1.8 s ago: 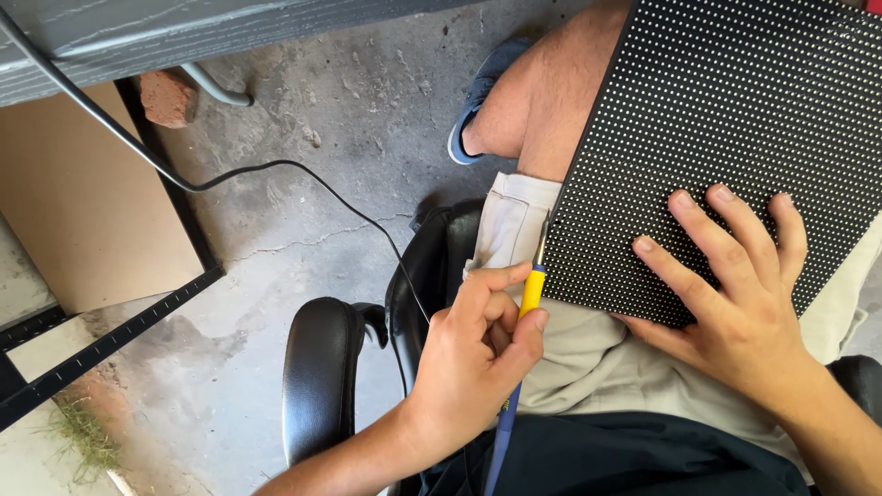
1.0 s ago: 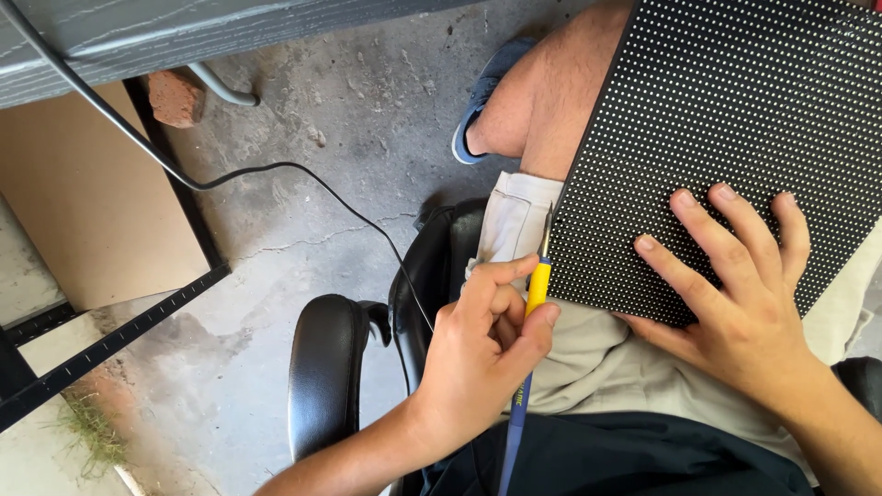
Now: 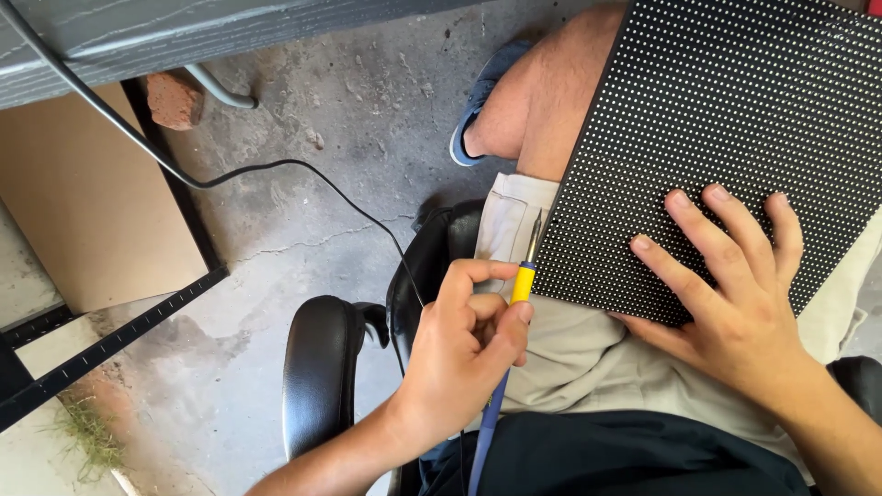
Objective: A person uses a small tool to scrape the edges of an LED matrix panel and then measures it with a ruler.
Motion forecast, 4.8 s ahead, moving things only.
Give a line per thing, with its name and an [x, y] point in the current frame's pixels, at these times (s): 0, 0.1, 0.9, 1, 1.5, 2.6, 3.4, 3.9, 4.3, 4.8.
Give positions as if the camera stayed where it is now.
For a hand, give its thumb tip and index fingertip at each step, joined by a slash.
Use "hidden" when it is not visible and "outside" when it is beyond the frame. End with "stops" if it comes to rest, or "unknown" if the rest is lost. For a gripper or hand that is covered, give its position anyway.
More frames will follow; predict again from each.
yellow and blue soldering iron: [520, 298] [521, 298] [524, 300] [525, 299] [529, 294] [526, 296] [540, 286] [503, 250] [452, 239] [449, 249]
black square LED matrix panel: [726, 152] [725, 152] [728, 150] [727, 150] [728, 150] [731, 149] [733, 153] [730, 158] [741, 180] [719, 183]
left hand: [523, 312]/[512, 279] [522, 313]/[514, 282] [528, 314]/[521, 284] [528, 312]/[521, 282] [532, 306]/[523, 278] [527, 307]/[522, 280] [543, 296]/[535, 271] [502, 259]/[495, 234] [451, 251]/[446, 231] [453, 263]/[444, 245]
right hand: [615, 305]/[641, 240] [614, 305]/[641, 239] [612, 303]/[640, 239] [613, 305]/[638, 239] [611, 303]/[640, 239] [615, 302]/[642, 239] [617, 305]/[642, 239] [604, 329]/[645, 239] [543, 318]/[547, 210] [528, 309]/[494, 243]

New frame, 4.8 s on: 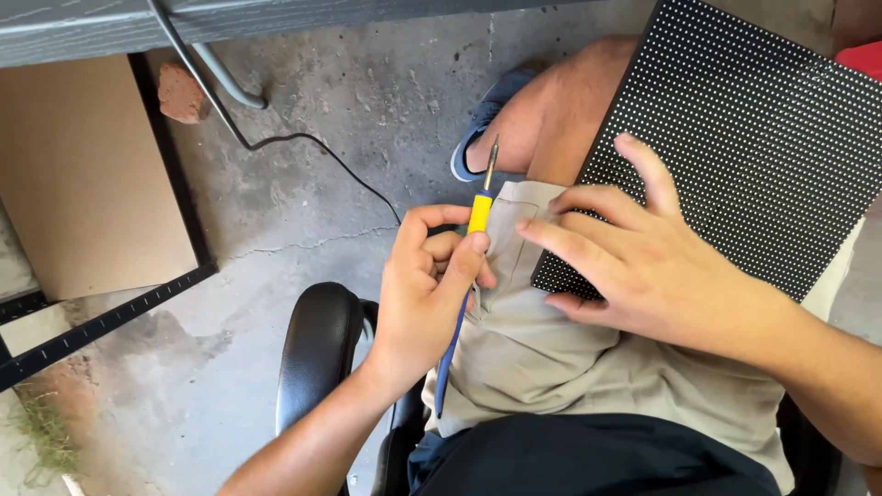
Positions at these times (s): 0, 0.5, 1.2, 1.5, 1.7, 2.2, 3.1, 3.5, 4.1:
yellow and blue soldering iron: [477, 227] [476, 229] [483, 233] [484, 232] [477, 226] [476, 227] [517, 248] [515, 257] [515, 260]
black square LED matrix panel: [728, 172] [720, 167] [728, 174] [729, 168] [756, 183] [812, 201] [800, 219] [803, 250] [807, 267]
left hand: [481, 238]/[470, 225] [480, 241]/[465, 230] [487, 243]/[473, 233] [487, 246]/[474, 229] [478, 242]/[463, 226] [486, 237]/[465, 232] [552, 253]/[544, 233] [550, 265]/[543, 248] [548, 270]/[544, 255]
right hand: [544, 291]/[523, 220] [562, 314]/[585, 206] [572, 310]/[588, 246] [572, 304]/[592, 244] [582, 305]/[602, 248] [778, 283]/[809, 242] outside outside outside

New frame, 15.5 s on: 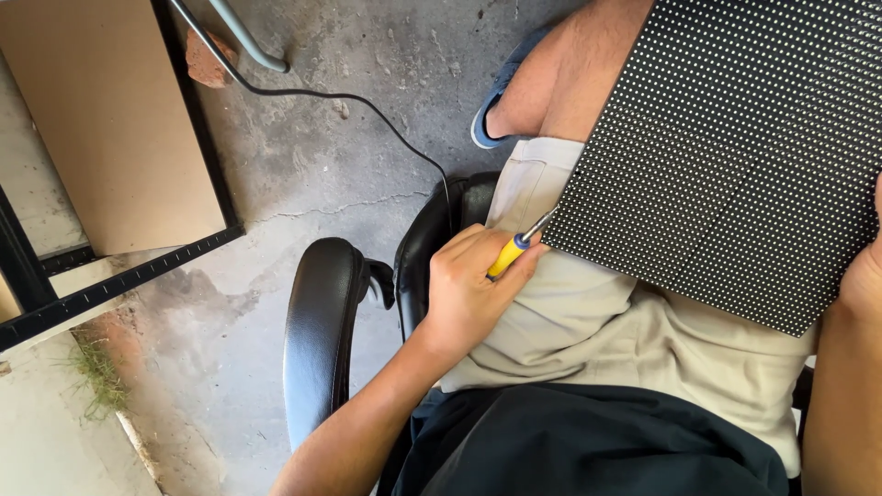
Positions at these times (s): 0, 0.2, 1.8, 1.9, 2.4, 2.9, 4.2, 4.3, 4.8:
yellow and blue soldering iron: [502, 263] [501, 261] [478, 242] [470, 237] [477, 177] [476, 211] [533, 229] [533, 228] [537, 219]
black square LED matrix panel: [744, 149] [744, 147] [736, 184] [737, 181] [717, 249] [654, 256] [673, 249] [671, 248] [668, 242]
left hand: [538, 245]/[528, 245] [539, 244]/[525, 246] [510, 233]/[513, 222] [504, 233]/[511, 221] [517, 169]/[518, 165] [485, 215]/[483, 219] [537, 246]/[522, 209] [536, 245]/[522, 209] [542, 235]/[528, 201]

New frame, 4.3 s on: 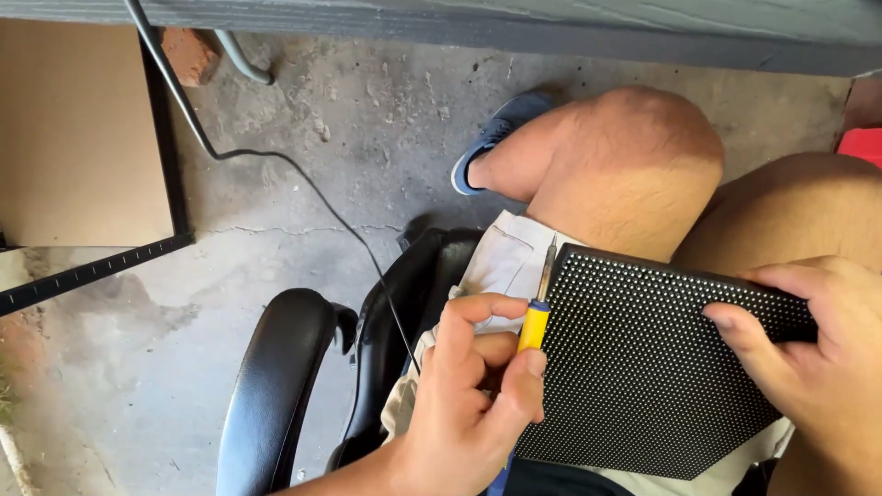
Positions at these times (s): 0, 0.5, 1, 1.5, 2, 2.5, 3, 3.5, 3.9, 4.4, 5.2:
yellow and blue soldering iron: [531, 339] [535, 328] [539, 325] [539, 329] [540, 332] [515, 324] [510, 288] [521, 313] [517, 324] [500, 288] [502, 292]
black square LED matrix panel: [659, 366] [657, 361] [657, 359] [656, 359] [658, 361] [658, 362] [657, 370] [667, 385] [668, 389] [684, 381] [700, 388]
left hand: [533, 359]/[521, 314] [539, 347]/[527, 306] [541, 341]/[530, 301] [545, 344]/[532, 305] [544, 350]/[531, 310] [522, 339]/[504, 299] [510, 303]/[511, 272] [528, 330]/[519, 283] [527, 339]/[517, 293] [509, 306]/[501, 273] [548, 315]/[509, 269]
right hand: [707, 312]/[741, 284] [702, 300]/[741, 268] [700, 298]/[736, 266] [700, 298]/[736, 266] [698, 296]/[738, 262] [703, 291]/[740, 265] [707, 292]/[745, 265] [701, 295]/[741, 276] [700, 292]/[740, 277] [693, 284]/[731, 257] [621, 318]/[663, 240]

